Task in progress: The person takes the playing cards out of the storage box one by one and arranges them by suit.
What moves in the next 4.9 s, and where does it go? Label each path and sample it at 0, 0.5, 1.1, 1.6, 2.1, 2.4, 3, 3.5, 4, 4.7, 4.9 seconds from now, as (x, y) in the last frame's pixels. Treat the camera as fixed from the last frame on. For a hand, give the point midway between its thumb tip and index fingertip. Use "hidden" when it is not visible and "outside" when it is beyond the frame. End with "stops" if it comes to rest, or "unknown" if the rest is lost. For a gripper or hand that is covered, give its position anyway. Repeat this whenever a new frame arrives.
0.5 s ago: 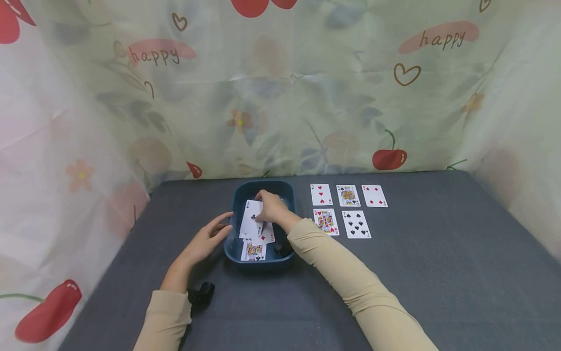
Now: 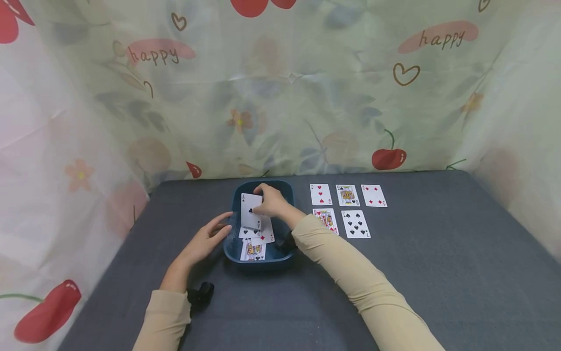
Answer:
ace of clubs card: (251, 211) (265, 199) (303, 181) (345, 176) (381, 176) (398, 184) (402, 193) stops
right hand: (256, 200) (269, 185) (309, 170) (351, 168) (388, 174) (402, 182) (408, 190) (405, 191) (405, 189) (354, 173) (326, 174)

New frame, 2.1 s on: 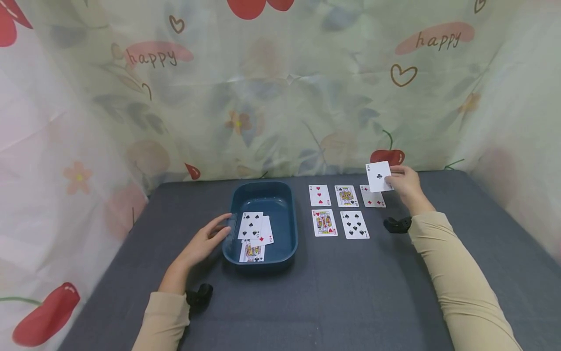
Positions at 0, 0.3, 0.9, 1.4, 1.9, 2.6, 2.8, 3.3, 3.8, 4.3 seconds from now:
ace of clubs card: (380, 176) (396, 185) (400, 193) stops
right hand: (386, 174) (401, 182) (407, 190) (403, 192) (403, 189) (352, 174) (325, 175) (278, 182) (249, 196) (250, 208)

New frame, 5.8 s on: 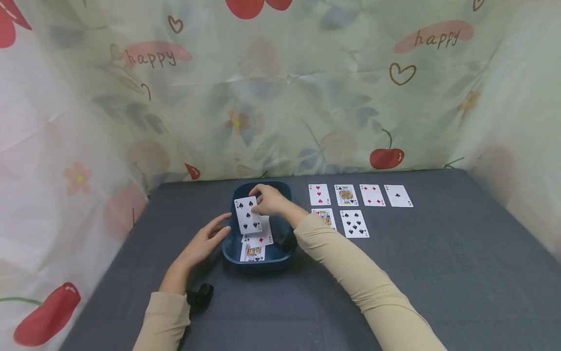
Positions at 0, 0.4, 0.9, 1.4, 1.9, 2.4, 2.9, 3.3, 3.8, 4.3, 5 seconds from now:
five of spades card: (248, 214) (260, 205) (290, 208) (327, 220) (353, 242) (364, 254) stops
right hand: (253, 202) (265, 191) (294, 193) (330, 206) (354, 227) (363, 239) (364, 240) (361, 234) (320, 220) (273, 208) (253, 202)

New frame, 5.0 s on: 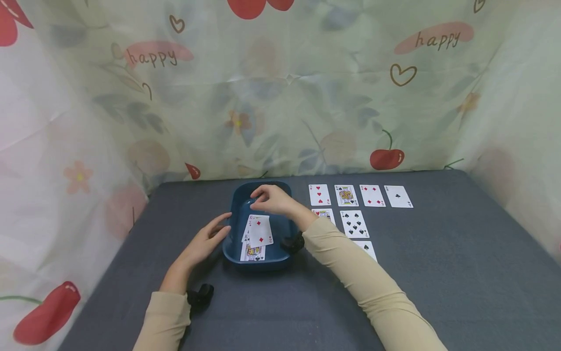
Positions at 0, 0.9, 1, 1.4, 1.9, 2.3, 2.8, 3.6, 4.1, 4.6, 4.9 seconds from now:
two of diamonds card: (260, 231) (260, 231) (261, 230) (261, 230) (261, 229) (257, 218) (262, 207) (317, 193) (343, 198) (371, 206) (382, 214)
right hand: (253, 201) (254, 216) (255, 217) (260, 221) (261, 217) (258, 208) (267, 197) (320, 183) (346, 186) (373, 194) (383, 202)

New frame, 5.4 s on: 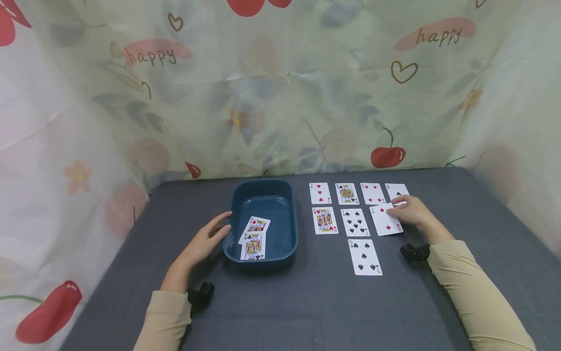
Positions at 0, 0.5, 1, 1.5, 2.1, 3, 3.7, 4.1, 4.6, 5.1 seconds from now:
king of clubs card: (253, 246) (253, 246) (253, 246) (253, 246) (253, 246) (254, 245) (252, 242) (252, 228) (281, 206) (321, 198)
right hand: (385, 206) (378, 203) (320, 198) (267, 208) (245, 213) (251, 233) (251, 229) (252, 216) (276, 194) (315, 183)

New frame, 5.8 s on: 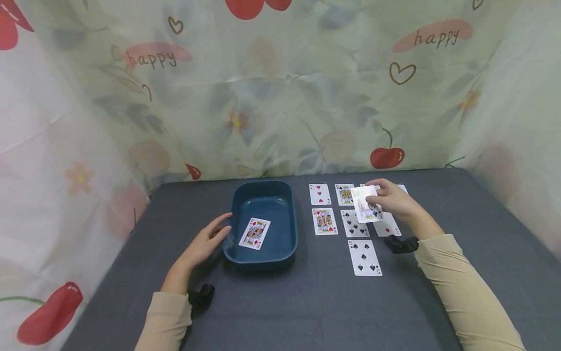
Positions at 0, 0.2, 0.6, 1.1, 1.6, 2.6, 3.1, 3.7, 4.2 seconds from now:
king of clubs card: (367, 204) (385, 204) (409, 212) (415, 219) stops
right hand: (363, 191) (379, 191) (404, 198) (410, 207) (413, 208) (298, 199) (253, 204) (247, 206) (254, 219)

